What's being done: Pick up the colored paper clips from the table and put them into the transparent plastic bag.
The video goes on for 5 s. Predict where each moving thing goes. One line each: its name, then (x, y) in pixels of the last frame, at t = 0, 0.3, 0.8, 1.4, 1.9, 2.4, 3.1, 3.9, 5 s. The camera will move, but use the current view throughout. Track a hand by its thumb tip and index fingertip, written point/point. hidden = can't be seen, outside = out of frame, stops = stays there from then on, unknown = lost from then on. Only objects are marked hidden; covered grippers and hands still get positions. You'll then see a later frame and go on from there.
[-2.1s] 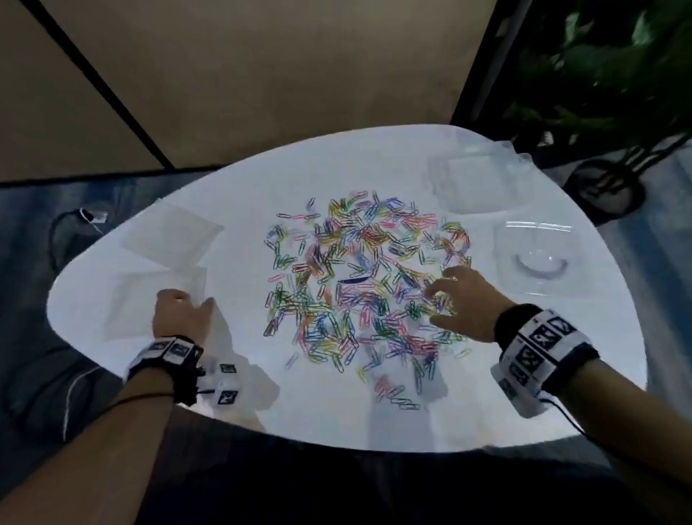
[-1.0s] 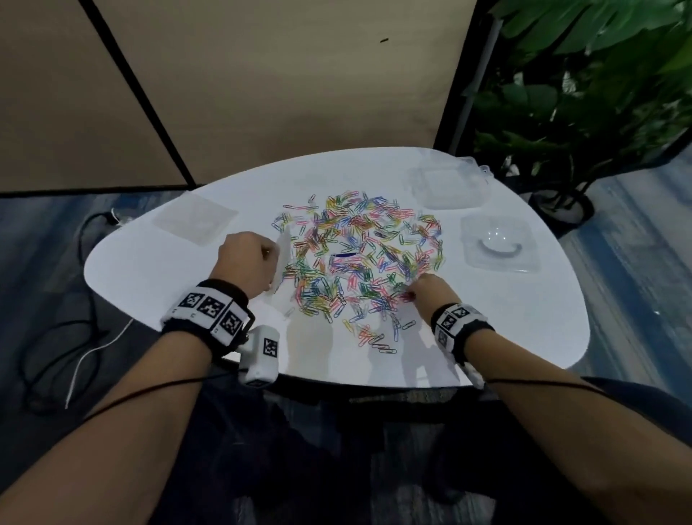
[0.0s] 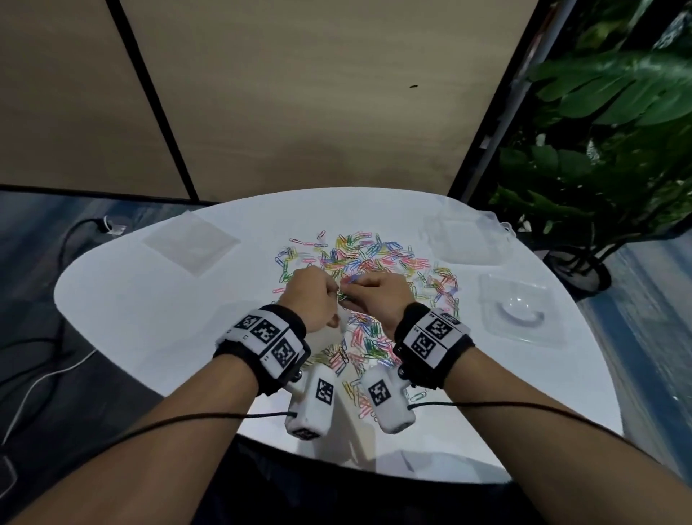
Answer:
transparent plastic bag: (328, 330) (320, 329) (312, 308) (283, 306) (269, 298) (308, 336) (311, 321) (303, 319) (294, 341)
left hand: (324, 294)/(332, 312) (320, 286)/(336, 296) (301, 278)/(311, 277) (259, 269)/(279, 275) (259, 273)/(273, 276) (319, 299)/(328, 307) (304, 300)/(314, 300) (289, 310)/(302, 302) (306, 295)/(318, 300)
right hand: (343, 292)/(345, 293) (345, 296)/(335, 288) (375, 327)/(374, 317) (358, 396)/(348, 385) (363, 341)/(366, 342) (334, 312)/(330, 312) (412, 341)/(411, 319) (391, 348)/(395, 358) (309, 313)/(309, 311)

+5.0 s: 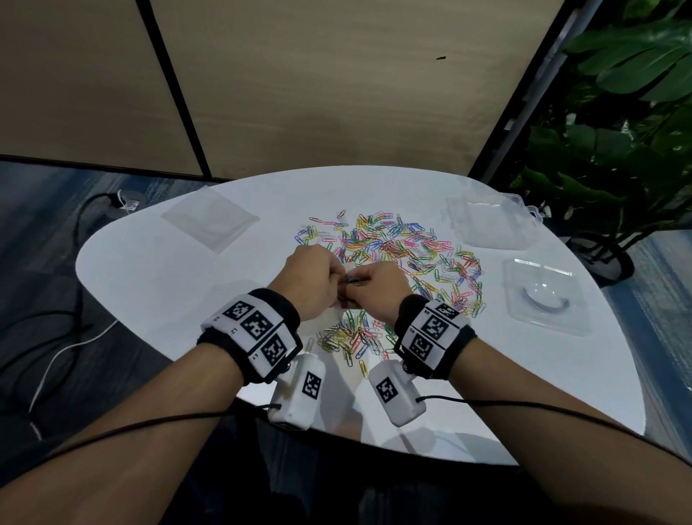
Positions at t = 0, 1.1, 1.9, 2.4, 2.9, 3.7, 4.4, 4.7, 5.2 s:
transparent plastic bag: (321, 320) (325, 292) (319, 294) (326, 312) (329, 293) (261, 290) (302, 323) (302, 332) (293, 325)
pinch of colored paper clips: hidden hidden (394, 323) (350, 274) hidden hidden hidden hidden hidden
left hand: (334, 274)/(346, 279) (318, 266)/(330, 268) (314, 267)/(326, 269) (329, 273)/(343, 280) (320, 264)/(332, 263) (245, 257)/(263, 257) (302, 284)/(315, 288) (306, 291)/(317, 305) (294, 283)/(303, 279)
right hand: (336, 293)/(336, 291) (441, 380)/(436, 340) (397, 328)/(394, 325) (357, 282)/(353, 276) (369, 287)/(352, 284) (377, 325)/(368, 333) (326, 289)/(324, 287) (325, 304)/(314, 297) (311, 295)/(305, 279)

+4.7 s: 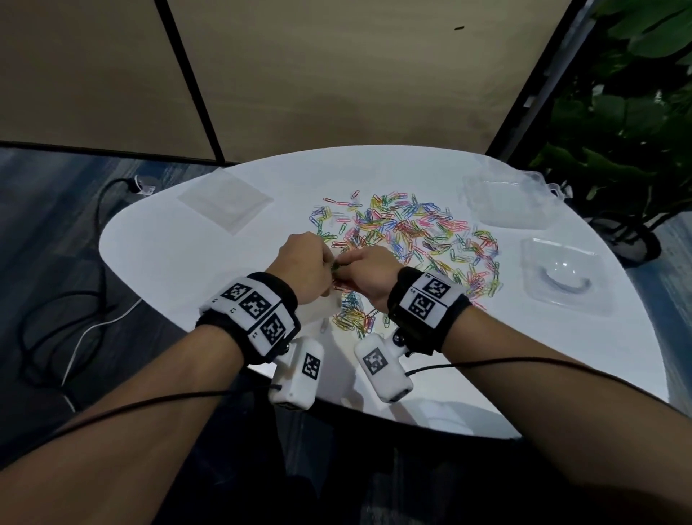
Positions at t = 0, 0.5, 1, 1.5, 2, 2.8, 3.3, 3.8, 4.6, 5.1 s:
transparent plastic bag: (318, 307) (309, 302) (282, 273) (277, 279) (290, 279) (286, 300) (239, 265) (246, 261) (260, 275) (250, 279)
pinch of colored paper clips: hidden hidden hidden (348, 312) (327, 242) hidden hidden hidden hidden hidden
pinch of green and blue paper clips: hidden hidden hidden hidden hidden hidden (292, 266) (291, 275) (272, 246) (268, 244)
left hand: (322, 268)/(332, 281) (309, 260)/(318, 256) (266, 247)/(279, 244) (256, 250)/(273, 248) (274, 250)/(292, 254) (288, 255)/(303, 264) (206, 234)/(227, 232) (223, 233)/(243, 230) (249, 237)/(266, 237) (236, 234)/(255, 231)
right hand: (340, 281)/(330, 274) (326, 272)/(320, 256) (374, 359)/(372, 297) (355, 310)/(355, 315) (333, 240)/(327, 239) (309, 277)/(303, 269) (316, 267)/(306, 256) (311, 298)/(303, 290) (277, 242)/(275, 240) (273, 234)/(267, 228)

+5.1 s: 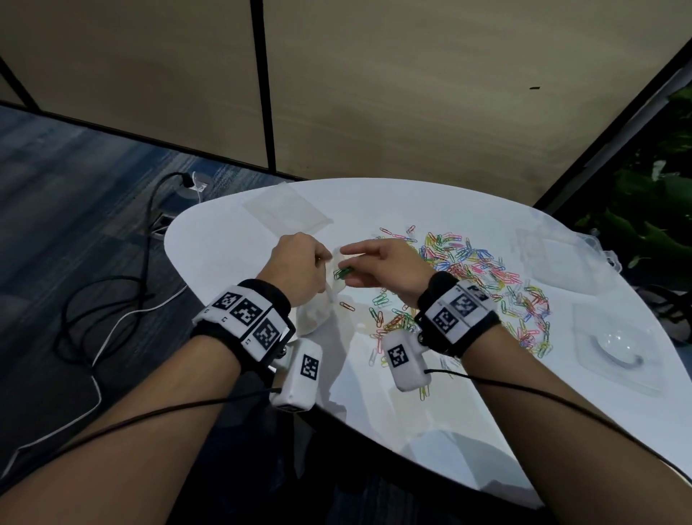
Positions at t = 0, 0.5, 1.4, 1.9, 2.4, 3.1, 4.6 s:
transparent plastic bag: (318, 303) (319, 288) (331, 293) (345, 313) (345, 293) (343, 295) (343, 313)
left hand: (315, 257)/(330, 256) (304, 260)/(317, 259) (320, 271)/(337, 272) (345, 271)/(360, 276) (331, 263)/(346, 267) (333, 266)/(347, 265) (345, 268)/(359, 275)
right hand: (350, 263)/(342, 256) (348, 307)/(341, 304) (419, 303)/(421, 298) (364, 283)/(365, 274) (401, 270)/(382, 269) (417, 366)/(387, 325) (374, 288)/(356, 290)

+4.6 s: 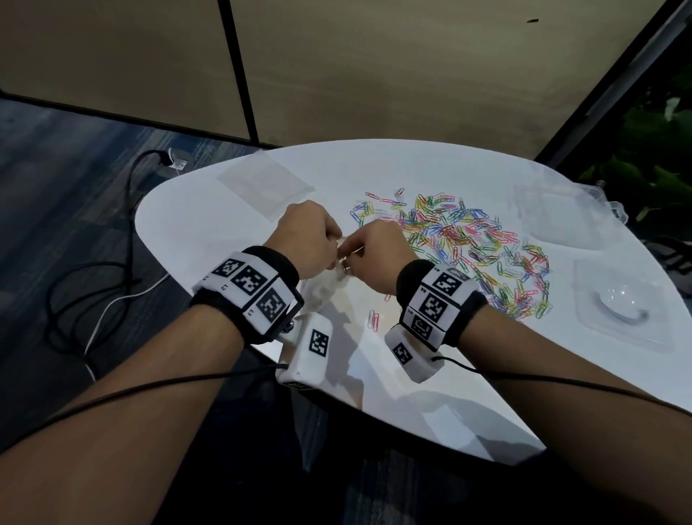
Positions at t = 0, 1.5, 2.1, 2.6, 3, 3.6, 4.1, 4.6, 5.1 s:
transparent plastic bag: (322, 285) (326, 263) (346, 267) (362, 287) (363, 281) (368, 266) (376, 270) (382, 278) (369, 287)
pinch of colored paper clips: hidden hidden hidden hidden hidden hidden (427, 300) (411, 242) hidden
left hand: (320, 236)/(336, 243) (308, 236)/(326, 237) (332, 243)/(344, 243) (364, 243)/(379, 252) (360, 236)/(374, 240) (359, 245)/(370, 243) (364, 244)/(377, 246) (375, 245)/(388, 250) (375, 242)/(392, 250)
right hand: (355, 256)/(336, 259) (416, 323)/(403, 301) (432, 270)/(429, 263) (382, 258)/(386, 253) (395, 250)/(376, 248) (426, 361)/(401, 330) (430, 299)/(426, 305) (421, 237)/(413, 235) (384, 261)/(388, 261)

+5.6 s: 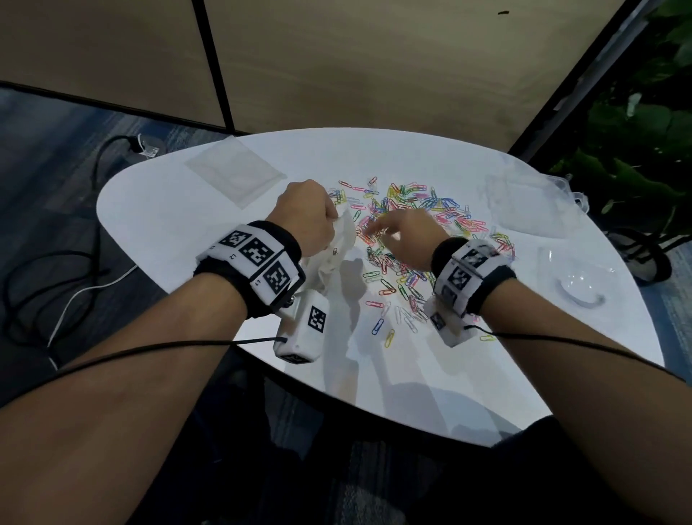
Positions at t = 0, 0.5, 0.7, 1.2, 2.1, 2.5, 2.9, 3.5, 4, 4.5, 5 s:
transparent plastic bag: (332, 252) (326, 251) (326, 251) (328, 252) (317, 250) (320, 250) (323, 250) (321, 274) (331, 249) (331, 255) (332, 256)
pinch of colored paper clips: hidden hidden (389, 258) (354, 217) hidden hidden hidden hidden hidden hidden hidden
left hand: (320, 217)/(336, 219) (313, 221)/(327, 219) (311, 220)/(327, 219) (318, 222)/(334, 221) (302, 216)/(318, 212) (306, 218)/(322, 215) (310, 220)/(325, 217) (323, 230)/(336, 237) (317, 222)/(332, 223) (318, 228)/(336, 225) (321, 229)/(339, 225)
right hand: (385, 234)/(366, 233) (384, 265)/(379, 268) (394, 255)/(388, 255) (367, 215)/(359, 211) (362, 285)/(352, 256) (389, 278)/(384, 280) (389, 252)/(389, 245) (339, 245)/(344, 241) (385, 249)/(379, 240) (387, 325)/(378, 290) (409, 283)/(407, 286)

